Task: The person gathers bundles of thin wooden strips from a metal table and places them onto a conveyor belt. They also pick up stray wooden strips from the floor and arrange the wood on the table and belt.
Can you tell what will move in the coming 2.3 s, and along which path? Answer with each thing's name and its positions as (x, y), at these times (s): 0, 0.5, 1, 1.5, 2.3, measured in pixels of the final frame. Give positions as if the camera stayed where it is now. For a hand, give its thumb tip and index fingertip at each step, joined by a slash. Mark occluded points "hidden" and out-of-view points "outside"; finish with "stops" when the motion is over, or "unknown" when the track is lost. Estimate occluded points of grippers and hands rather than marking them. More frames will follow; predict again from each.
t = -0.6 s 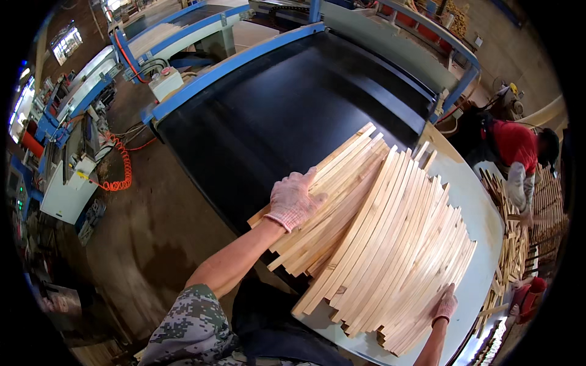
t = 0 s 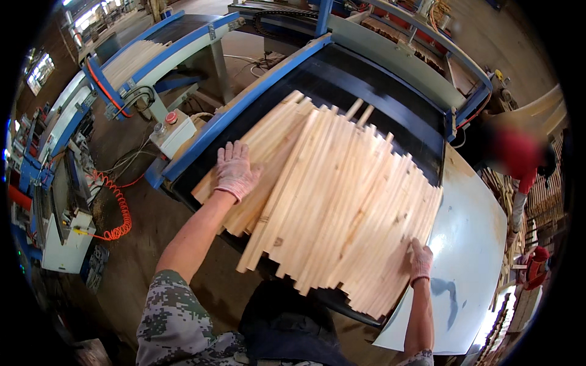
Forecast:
large bundle of wooden strips: (330, 201) (331, 200) (346, 205) (373, 211) (373, 211)
small bundle of wooden strips: hidden hidden hidden (287, 175) (423, 258)
left hand: (259, 165)/(243, 144) (248, 157)/(245, 144) (246, 147)/(244, 143) (264, 171)/(262, 162) (414, 259)/(409, 238)
right hand: (416, 239)/(413, 253) (398, 222)/(401, 233) (394, 217)/(415, 213) (308, 185)/(313, 196) (439, 266)/(436, 277)

